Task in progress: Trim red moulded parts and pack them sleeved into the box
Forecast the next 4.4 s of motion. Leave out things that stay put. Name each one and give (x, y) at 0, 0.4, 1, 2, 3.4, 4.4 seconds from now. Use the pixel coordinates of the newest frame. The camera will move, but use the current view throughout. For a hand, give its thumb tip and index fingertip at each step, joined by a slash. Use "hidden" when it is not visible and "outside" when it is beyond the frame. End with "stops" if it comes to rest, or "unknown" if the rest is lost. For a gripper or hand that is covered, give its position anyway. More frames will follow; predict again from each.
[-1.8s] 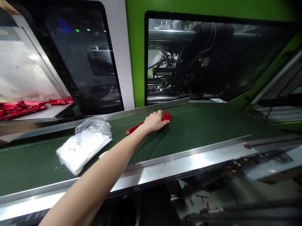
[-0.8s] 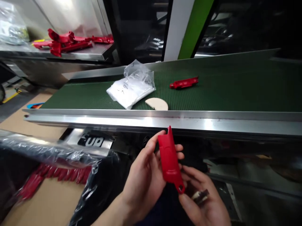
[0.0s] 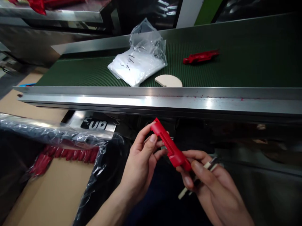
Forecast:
red moulded plastic part: (170, 146) (167, 145) (164, 147) (157, 144) (167, 183) (163, 181)
slim utility knife: (198, 176) (201, 177) (202, 170) (194, 172) (188, 145) (179, 155)
left hand: (156, 136)/(156, 125) (154, 134)/(159, 125) (157, 136)/(162, 130) (151, 139)/(155, 136) (166, 154)/(175, 149) (159, 147)/(164, 145)
right hand: (194, 160)/(183, 155) (186, 168)/(181, 156) (190, 170)/(185, 152) (195, 170)/(185, 154) (199, 160)/(187, 149) (197, 171)/(181, 160)

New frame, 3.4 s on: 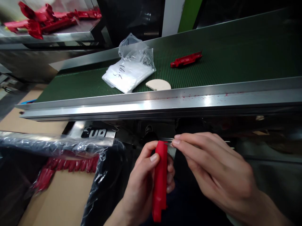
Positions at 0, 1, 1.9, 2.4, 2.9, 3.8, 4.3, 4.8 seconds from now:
red moulded plastic part: (160, 180) (157, 179) (150, 162) (163, 182) (163, 175) (168, 180) (164, 180) (174, 186)
slim utility knife: (177, 143) (171, 153) (176, 186) (187, 159) (185, 142) (189, 148) (191, 152) (185, 137)
left hand: (158, 154)/(166, 148) (152, 147)/(157, 146) (144, 133)/(153, 139) (158, 154)/(170, 152) (179, 168)/(170, 154) (187, 197)/(175, 175) (171, 187)/(175, 161) (172, 206)/(187, 182)
right hand: (189, 156)/(175, 146) (189, 167)/(171, 157) (183, 193)/(163, 188) (168, 165)/(171, 139) (191, 150)/(184, 134) (204, 144)/(194, 132) (198, 163)/(181, 152) (202, 154)/(188, 143)

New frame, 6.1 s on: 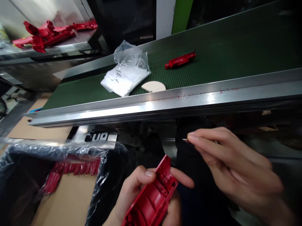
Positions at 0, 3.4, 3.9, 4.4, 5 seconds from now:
red moulded plastic part: (152, 198) hidden hidden hidden (148, 152)
slim utility knife: (188, 141) (211, 68) stops
clear plastic sleeve: hidden hidden (129, 77) (129, 85) (156, 136)
right hand: (206, 152)/(191, 141) (127, 74)/(130, 72) (125, 77)/(129, 76) (128, 79)/(138, 90) (164, 136)/(164, 140)

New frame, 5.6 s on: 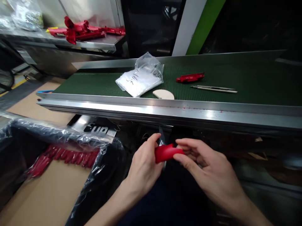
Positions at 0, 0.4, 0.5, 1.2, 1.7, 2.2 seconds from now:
red moulded plastic part: (168, 153) (185, 148) (179, 157) (173, 155) (171, 154) (161, 158)
clear plastic sleeve: (162, 138) (159, 147) (160, 140) (153, 144) (151, 137) (143, 137)
left hand: (158, 157)/(159, 136) (152, 146)/(152, 142) (152, 144)/(152, 145) (149, 143)/(152, 142) (152, 142)/(150, 137) (146, 143)/(149, 141)
right hand: (177, 154)/(174, 148) (210, 171)/(207, 166) (206, 181)/(200, 179) (197, 189)/(186, 178) (185, 179)/(180, 175) (182, 183)/(170, 179)

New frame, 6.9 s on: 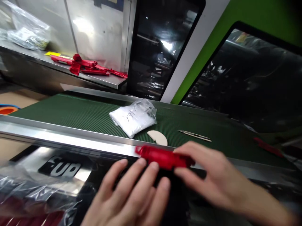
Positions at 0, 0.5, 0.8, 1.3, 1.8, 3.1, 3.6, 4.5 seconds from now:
red moulded plastic part: (164, 157) (147, 170) (136, 178) (116, 194) outside (175, 199) (171, 209) outside
clear plastic sleeve: hidden hidden (140, 119) (145, 137) (158, 195) outside (157, 203) (160, 198)
right hand: (180, 165)/(176, 157) (134, 122)/(137, 121) (137, 120)/(139, 120) (144, 132)/(146, 137) (152, 223)/(154, 217) (194, 202)/(191, 197) outside/(197, 225) outside

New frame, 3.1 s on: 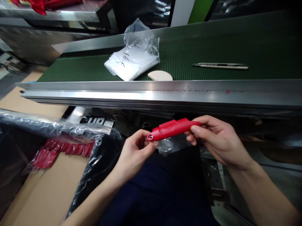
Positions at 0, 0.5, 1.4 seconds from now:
red moulded plastic part: (173, 129) (168, 135) (161, 147)
clear plastic sleeve: (169, 146) (153, 131) (156, 128)
left hand: (161, 142)/(155, 142) (148, 141)/(150, 138) (147, 133)/(150, 134)
right hand: (191, 128)/(190, 124) (192, 147)/(191, 143) (189, 170)/(174, 162)

